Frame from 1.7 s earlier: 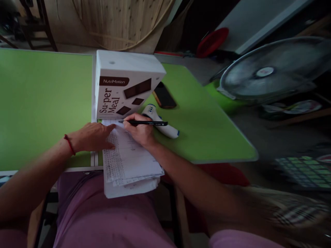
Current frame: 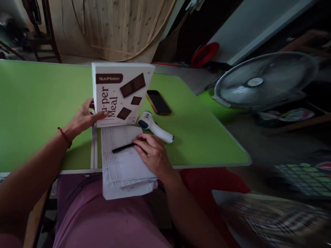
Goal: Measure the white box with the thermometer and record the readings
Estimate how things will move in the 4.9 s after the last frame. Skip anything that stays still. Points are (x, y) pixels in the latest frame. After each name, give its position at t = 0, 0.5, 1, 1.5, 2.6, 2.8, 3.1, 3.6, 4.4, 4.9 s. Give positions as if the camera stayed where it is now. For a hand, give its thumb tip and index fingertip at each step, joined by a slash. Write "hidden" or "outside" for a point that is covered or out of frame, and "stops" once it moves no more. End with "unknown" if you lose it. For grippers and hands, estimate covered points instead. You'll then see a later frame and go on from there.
white Super Meal box: (121, 95) (127, 100) (126, 100) (126, 100) (127, 100) (127, 101) (126, 101) (120, 95) (122, 97) (122, 97)
white and blue infrared thermometer: (154, 127) (155, 127) (171, 105) (146, 112) (145, 112) (144, 112) (145, 114) (160, 120) (149, 122) (154, 127)
left hand: (109, 114)/(104, 105) (112, 118)/(109, 116) (114, 118)/(107, 118) (113, 119)/(107, 118) (113, 120)/(108, 113) (113, 120)/(109, 112) (113, 120)/(107, 112) (109, 114)/(102, 102) (110, 116)/(103, 110) (112, 140)/(112, 133)
right hand: (136, 143)/(130, 142) (149, 132)/(148, 127) (161, 110)/(156, 110) (143, 112)/(134, 115) (140, 113)/(132, 118) (140, 114)/(132, 117) (138, 117)/(133, 119) (151, 124)/(153, 120) (144, 129)/(149, 123) (144, 138)/(139, 135)

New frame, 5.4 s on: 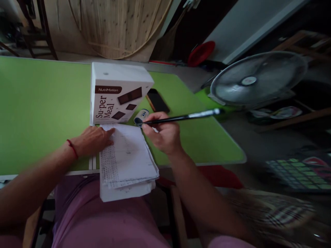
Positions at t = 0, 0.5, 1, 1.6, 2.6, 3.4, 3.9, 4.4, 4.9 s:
black pen: (178, 118) (139, 127) (137, 128) (138, 128) (139, 128) (142, 128) (141, 128) stops
right hand: (142, 123)/(145, 123) (118, 127)/(122, 129) (118, 127)/(120, 130) (118, 127)/(121, 130) (119, 126)/(122, 129) stops

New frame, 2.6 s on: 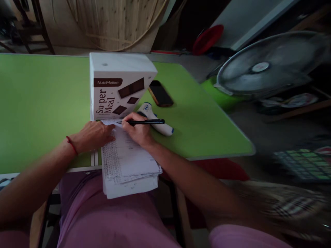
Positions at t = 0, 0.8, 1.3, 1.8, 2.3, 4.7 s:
black pen: (141, 122) (144, 122) (143, 122) (142, 123) (141, 123) (131, 138)
right hand: (121, 122)/(124, 124) (122, 121)/(125, 124) (123, 122)/(125, 125) (123, 121)/(124, 124) (122, 121)/(123, 124) (149, 123)/(152, 114)

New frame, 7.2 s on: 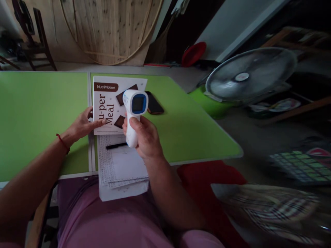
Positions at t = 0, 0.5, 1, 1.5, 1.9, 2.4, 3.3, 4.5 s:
white and blue infrared thermometer: (134, 114) (153, 116) (147, 123) (142, 122) (142, 122) (147, 124) stops
black pen: (121, 145) (121, 145) (121, 145) (121, 145) (121, 145) (121, 145) (121, 145) (139, 127)
left hand: (109, 122)/(104, 113) (103, 118)/(98, 108) (103, 122)/(98, 109) (99, 139)/(85, 138) (101, 142)/(98, 139) (98, 129)/(85, 115) (100, 126)/(94, 113) (103, 141)/(109, 138)
right hand: (128, 116)/(126, 120) (149, 124)/(153, 114) (144, 129)/(148, 121) (141, 129)/(142, 121) (142, 127)/(143, 122) (127, 148)/(124, 138) (130, 143)/(122, 139) (123, 128)/(123, 127)

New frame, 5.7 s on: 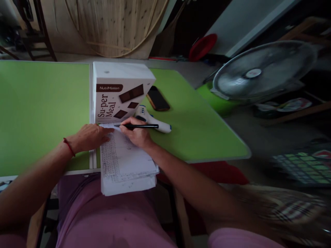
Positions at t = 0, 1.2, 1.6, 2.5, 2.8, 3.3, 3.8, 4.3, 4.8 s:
black pen: (137, 126) (138, 126) (139, 126) (140, 125) (139, 125) (139, 125) (142, 125) (134, 138) (128, 141)
left hand: (105, 138)/(111, 133) (104, 138)/(112, 131) (104, 138)/(111, 132) (105, 137)/(111, 132) (105, 136)/(111, 131) (105, 137)/(111, 132) (105, 137)/(111, 132) (105, 112)/(90, 95) (107, 116)/(97, 99)
right hand: (119, 126)/(120, 127) (120, 126)/(122, 127) (121, 125)/(122, 127) (123, 125)/(124, 127) (122, 125)/(124, 127) (122, 124)/(123, 127) (124, 123)/(125, 126) (147, 134)/(139, 132) (146, 123)/(149, 112)

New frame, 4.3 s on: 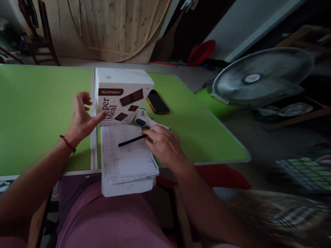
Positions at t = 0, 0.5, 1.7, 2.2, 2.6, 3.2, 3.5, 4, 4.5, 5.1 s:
white and blue infrared thermometer: (150, 122) (147, 120) (142, 109) (140, 108) (139, 108) (142, 109) (169, 108) (153, 116) (143, 120) (143, 121)
left hand: (106, 114)/(92, 98) (108, 119)/(99, 102) (113, 119)/(108, 113) (112, 119)/(107, 112) (113, 119)/(106, 111) (110, 121)/(103, 111) (110, 120)/(101, 107) (103, 120)/(98, 106) (119, 139)/(114, 130) (106, 151)/(108, 138)
right hand: (147, 136)/(140, 135) (146, 126)/(149, 115) (135, 111)/(131, 116) (134, 109)/(130, 116) (133, 108)/(130, 116) (136, 111)/(132, 116) (159, 114)/(158, 110) (149, 124)/(154, 113) (144, 126)/(145, 119) (146, 126)/(143, 121)

